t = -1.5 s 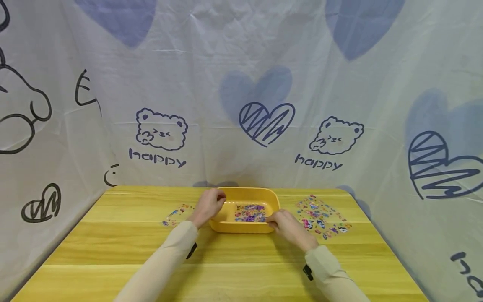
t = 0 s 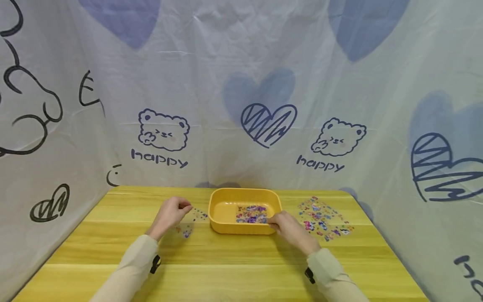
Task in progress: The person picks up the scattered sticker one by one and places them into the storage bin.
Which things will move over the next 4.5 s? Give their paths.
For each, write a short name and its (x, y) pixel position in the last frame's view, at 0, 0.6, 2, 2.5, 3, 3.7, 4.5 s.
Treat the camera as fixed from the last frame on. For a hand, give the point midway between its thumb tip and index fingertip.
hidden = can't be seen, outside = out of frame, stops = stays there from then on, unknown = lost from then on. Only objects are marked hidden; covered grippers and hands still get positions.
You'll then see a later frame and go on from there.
clear sticker sheet with small colorful stickers: (189, 221) (189, 221) (189, 221) (188, 219) (188, 219) (183, 215) (182, 195)
left hand: (193, 204) (176, 209) (174, 218) (174, 217) (170, 216) (167, 205) (164, 188)

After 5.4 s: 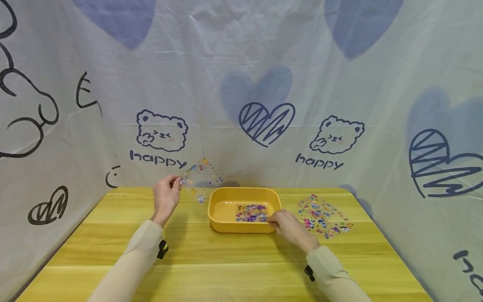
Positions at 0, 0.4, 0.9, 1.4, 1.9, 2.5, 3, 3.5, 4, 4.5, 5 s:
clear sticker sheet with small colorful stickers: (202, 180) (220, 182) (236, 192) (246, 205) (251, 210) (251, 209) (251, 213) stops
left hand: (183, 177) (200, 178) (216, 184) (232, 192) (237, 197) (235, 196) (233, 195) (233, 197) (229, 210) (225, 217) (223, 220)
right hand: (265, 219) (265, 219) (265, 219) (265, 220) (265, 220) (265, 220) (265, 220) (265, 220) (264, 219) (270, 216) (279, 213)

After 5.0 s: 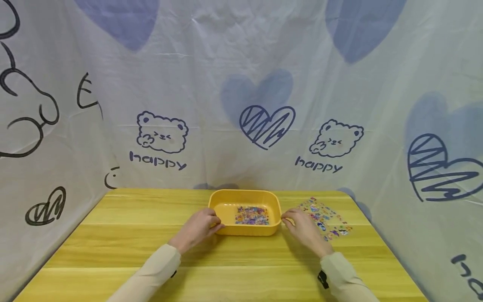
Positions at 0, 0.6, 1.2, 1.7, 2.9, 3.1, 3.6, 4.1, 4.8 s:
right hand: (278, 216) (299, 223) (325, 225) (339, 226) (344, 227) (342, 229) (342, 232) (342, 227) (345, 217)

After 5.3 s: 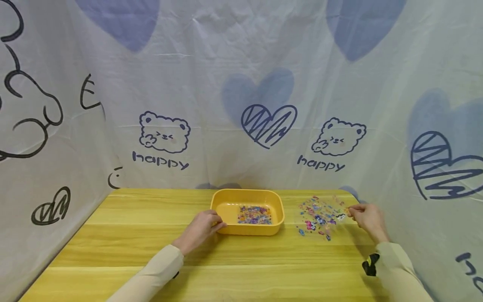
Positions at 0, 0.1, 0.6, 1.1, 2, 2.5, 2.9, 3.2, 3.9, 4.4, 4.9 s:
clear sticker sheet with white character: (325, 214) (323, 213) (314, 206) (302, 204) (267, 201) (255, 205) (246, 208) (244, 210) (244, 212) stops
right hand: (342, 207) (340, 205) (330, 194) (315, 192) (286, 188) (272, 189) (258, 191) (253, 195) (251, 197) (253, 204) (250, 202)

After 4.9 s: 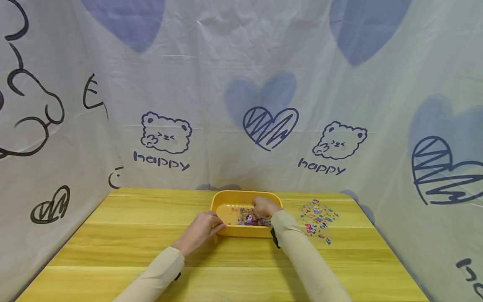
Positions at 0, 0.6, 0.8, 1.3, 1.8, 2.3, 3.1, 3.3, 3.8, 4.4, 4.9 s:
clear sticker sheet with pink character: (312, 227) (312, 227) (312, 227) (312, 227) (312, 227) (312, 227) (310, 231) (311, 232) (311, 233) (312, 241) (307, 233)
right hand: (251, 204) (255, 203) (259, 201) (284, 199) (304, 218) (318, 230) (319, 231) (321, 233) (320, 235) (321, 227) (318, 218)

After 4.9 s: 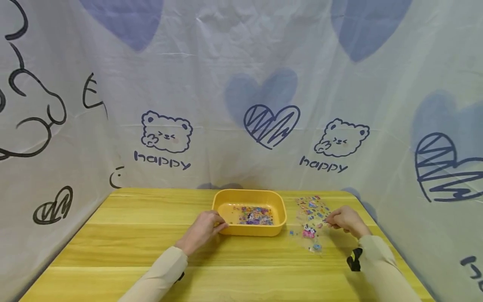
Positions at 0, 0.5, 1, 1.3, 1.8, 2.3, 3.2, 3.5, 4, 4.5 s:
clear sticker sheet with pink character: (309, 232) (308, 218) (310, 202) (301, 198) (278, 196) (257, 197) (241, 215) stops
right hand: (320, 217) (324, 209) (327, 198) (319, 194) (295, 190) (273, 187) (250, 202) (250, 201) (253, 207) (253, 206)

